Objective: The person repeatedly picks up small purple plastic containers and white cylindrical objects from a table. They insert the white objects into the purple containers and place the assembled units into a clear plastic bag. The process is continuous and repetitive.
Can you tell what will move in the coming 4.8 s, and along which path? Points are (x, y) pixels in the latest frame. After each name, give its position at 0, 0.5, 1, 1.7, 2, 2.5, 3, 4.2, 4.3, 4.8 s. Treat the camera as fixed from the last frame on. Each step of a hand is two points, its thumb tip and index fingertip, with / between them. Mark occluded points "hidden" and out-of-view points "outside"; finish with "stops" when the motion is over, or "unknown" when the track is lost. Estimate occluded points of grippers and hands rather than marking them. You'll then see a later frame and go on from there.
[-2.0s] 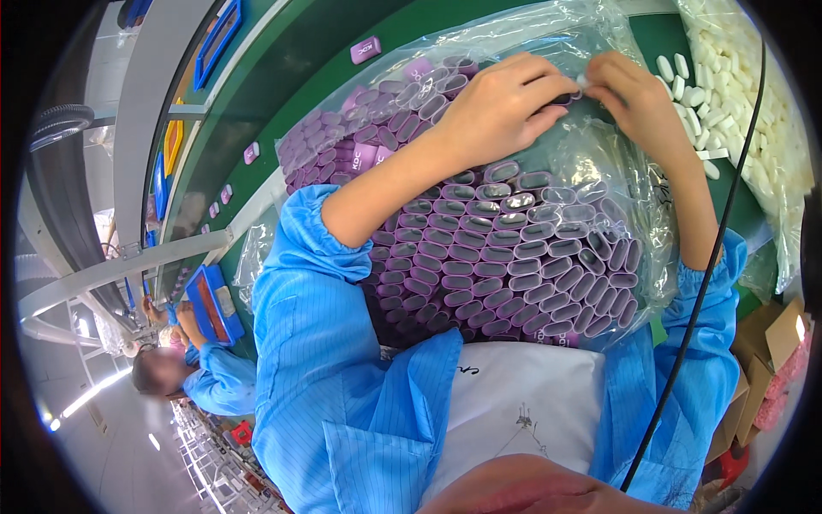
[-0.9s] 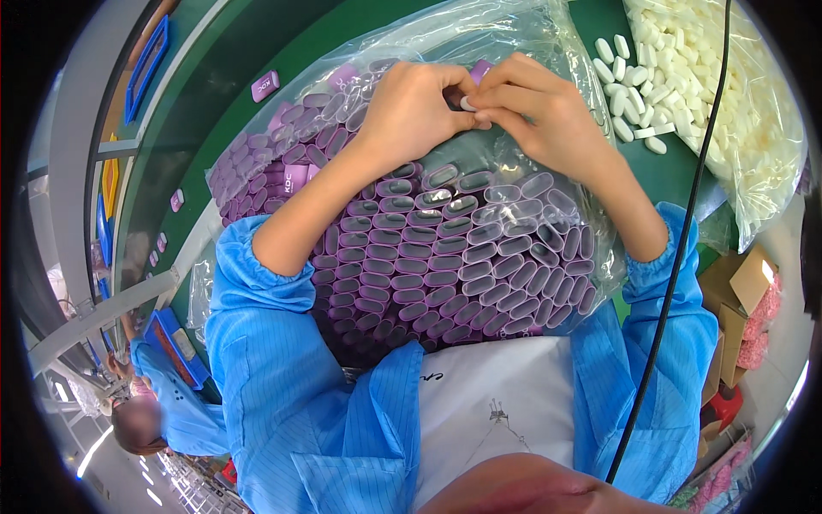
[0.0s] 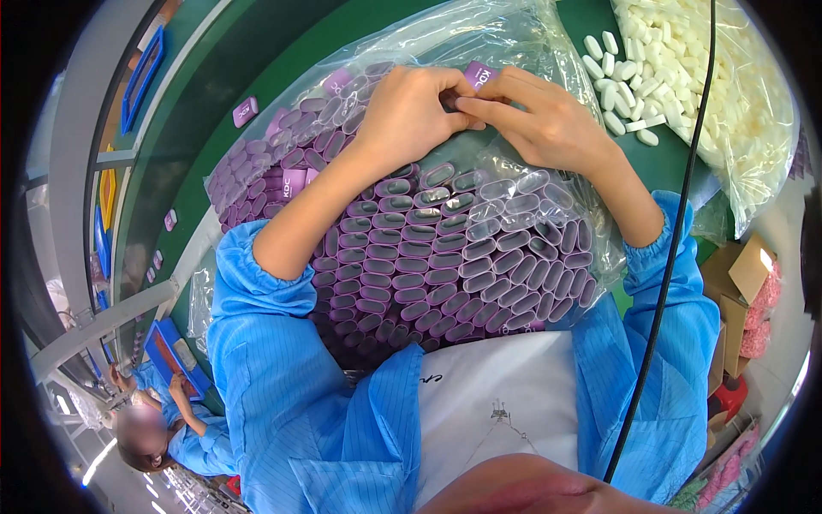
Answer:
purple plastic shell: (450, 100) (369, 9) (234, 113) stops
purple plastic shell: (480, 76) (480, 76) (480, 76) (500, 54) (504, 58) (511, 64) (520, 65) (338, 29) stops
purple plastic shell: hidden hidden hidden hidden hidden hidden hidden (458, 89) (500, 52) (514, 48)
white oval insert: hidden hidden (590, 37) (517, 54) (511, 53) (518, 55) hidden hidden hidden hidden
white oval insert: hidden hidden hidden hidden hidden hidden hidden (589, 23) (554, 17) (533, 37)
left hand: (475, 123)/(467, 102) (362, 17)/outside (416, 27)/(406, 11) (497, 67)/(500, 43) (500, 74)/(504, 49) (497, 72)/(505, 47) (501, 73)/(511, 48) (455, 101)/(469, 71) (487, 62)/(489, 40) (504, 53)/(506, 31)
right hand: (495, 123)/(466, 100) (606, 33)/(606, 24) (587, 39)/(590, 33) (532, 61)/(527, 41) (524, 62)/(521, 50) (543, 69)/(533, 55) (527, 82)/(516, 52) (582, 29)/(585, 22) (565, 31)/(562, 20) (541, 49)/(535, 36)

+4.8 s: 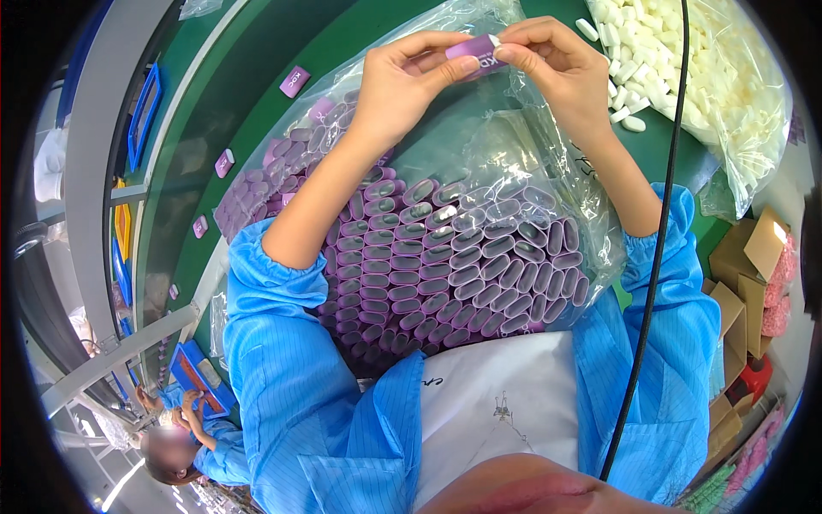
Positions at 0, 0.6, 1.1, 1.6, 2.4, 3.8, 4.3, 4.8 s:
purple plastic shell: (475, 58) (468, 52) (356, 25) (264, 134) stops
purple plastic shell: hidden hidden hidden hidden hidden (453, 90) (453, 90) (331, 50)
white oval insert: hidden hidden hidden (573, 16) (504, 33) (467, 78) (457, 73) hidden
left hand: (470, 63)/(470, 39) (459, 52)/(465, 35) (362, 30)/(350, 22) (382, 141)/(361, 119) (407, 190)/(391, 156) (455, 96)/(456, 67) (448, 94)/(449, 65) (327, 48)/(320, 38)
right hand: (506, 52)/(498, 40) (509, 56)/(498, 39) (575, 17)/(575, 4) (570, 20)/(577, 13) (511, 43)/(516, 36) (487, 89)/(477, 76) (480, 96)/(474, 78) (557, 49)/(563, 38)

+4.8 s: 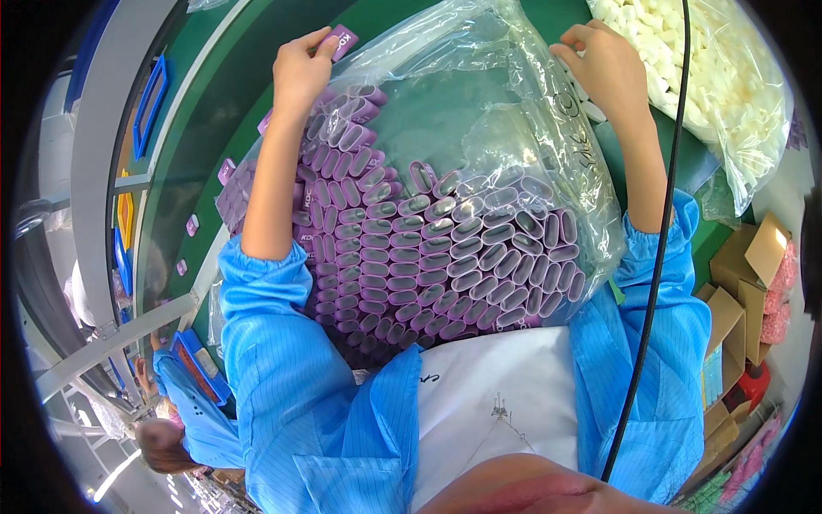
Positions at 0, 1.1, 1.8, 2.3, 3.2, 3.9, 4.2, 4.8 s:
purple plastic shell: (339, 42) (209, 213) stops
purple plastic shell: hidden (431, 99) (420, 101) (445, 107) (301, 40) (225, 159) stops
purple plastic shell: hidden hidden hidden hidden hidden hidden (448, 109) (423, 110)
white oval insert: hidden hidden hidden hidden hidden hidden (473, 74) (439, 106)
left hand: (336, 41)/(329, 30) (451, 113)/(453, 92) (447, 113)/(449, 93) (451, 119)/(452, 102) (300, 36)/(302, 13) (460, 185)/(467, 155) (447, 123)/(452, 99) (450, 120)/(444, 104)
right hand: (561, 47)/(567, 37) (472, 100)/(464, 93) (454, 101)/(447, 93) (471, 105)/(462, 94) (588, 43)/(583, 31) (551, 27)/(560, 26) (482, 79)/(473, 61) (455, 107)/(449, 99)

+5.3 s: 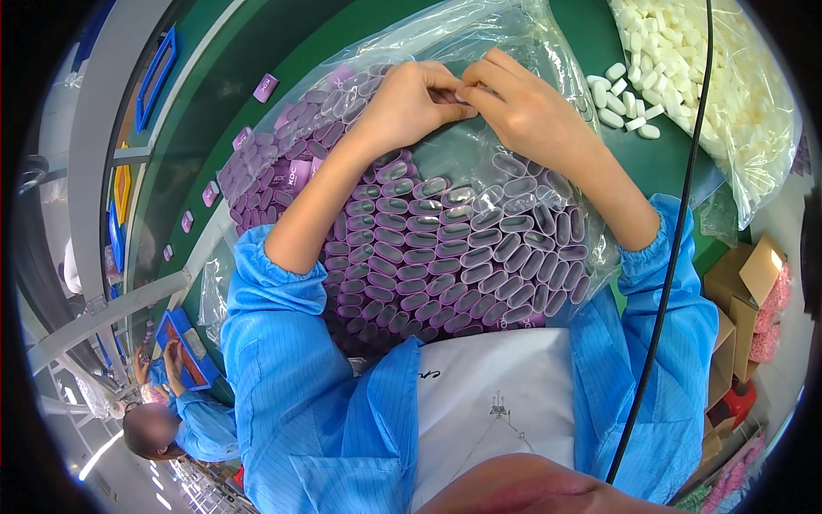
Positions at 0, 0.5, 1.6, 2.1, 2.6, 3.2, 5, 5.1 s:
purple plastic shell: (447, 96) (469, 106) (445, 49) (256, 105) stops
purple plastic shell: hidden hidden hidden (384, 75) (394, 75) (471, 70) (301, 57) (301, 57)
purple plastic shell: hidden hidden hidden hidden hidden hidden (377, 93) (403, 71)
white oval insert: (461, 96) (467, 98) (427, 43) hidden hidden hidden hidden hidden
white oval insert: hidden hidden hidden hidden (577, 58) (493, 60) hidden hidden
white oval insert: hidden hidden hidden hidden hidden hidden (572, 33) (556, 36)
left hand: (462, 112)/(463, 98) (469, 118)/(465, 102) (417, 58)/(420, 39) (315, 34)/(324, 12) (400, 79)/(399, 62) (479, 77)/(472, 55) (377, 101)/(380, 80) (404, 83)/(407, 61)
right hand: (484, 111)/(472, 96) (490, 104)/(475, 93) (550, 53)/(542, 42) (589, 76)/(582, 66) (583, 61)/(574, 47) (504, 69)/(503, 59) (571, 44)/(575, 35) (556, 48)/(558, 36)

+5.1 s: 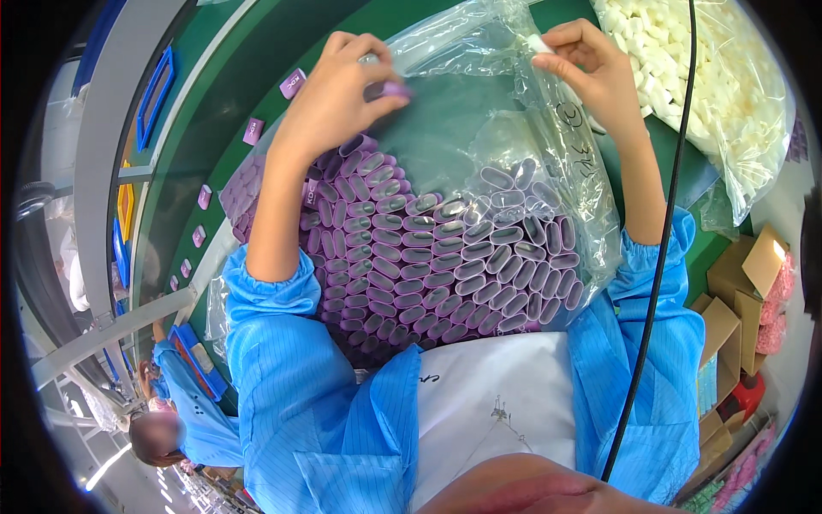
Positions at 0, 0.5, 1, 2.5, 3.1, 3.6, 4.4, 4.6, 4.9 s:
purple plastic shell: (390, 91) (457, 82) (464, 90) (248, 128) stops
purple plastic shell: hidden hidden hidden (464, 117) (483, 95) (472, 90) (478, 89) (475, 92) (475, 99)
white oval insert: (539, 45) (482, 75) (480, 76) hidden hidden hidden hidden hidden hidden
white oval insert: hidden hidden hidden hidden (515, 66) (495, 77) (494, 81) (488, 78) (485, 88)
left hand: (394, 102)/(396, 79) (465, 90)/(463, 68) (459, 83)/(468, 71) (463, 135)/(471, 113) (478, 99)/(480, 73) (470, 99)/(467, 76) (463, 95)/(466, 76) (458, 96)/(464, 77) (458, 101)/(465, 78)
right hand: (540, 57)/(542, 45) (491, 84)/(488, 75) (497, 86)/(490, 76) (553, 88)/(549, 86) (512, 74)/(513, 61) (504, 85)/(504, 78) (513, 94)/(505, 82) (505, 105)/(508, 94) (494, 119)/(504, 104)

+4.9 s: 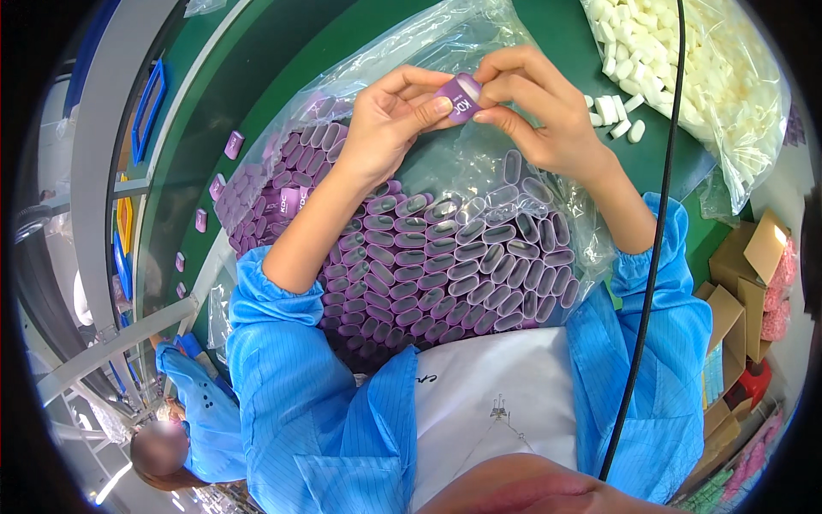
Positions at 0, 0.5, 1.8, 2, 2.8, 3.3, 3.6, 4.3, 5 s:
purple plastic shell: (460, 98) (464, 77) (455, 88) (449, 87) hidden hidden hidden hidden hidden
clear plastic bag of purple shells: (414, 193) (414, 193) (414, 193) (414, 193) (414, 193) (417, 249) (417, 235) (437, 219) (449, 197)
left hand: (443, 101)/(450, 77) (425, 82)/(438, 57) (444, 105)/(453, 66) (442, 99)/(445, 60) (322, 162)/(321, 117) (404, 377)/(391, 354) (416, 351)/(420, 329) (525, 140)/(522, 82) (495, 106)/(557, 91)
right hand: (481, 116)/(489, 101) (488, 88)/(490, 77) (485, 100)/(488, 92) (482, 100)/(485, 82) (527, 160)/(517, 112) (535, 339)/(543, 325) (518, 317)/(523, 303) (523, 299)/(539, 287) (592, 154)/(590, 144)

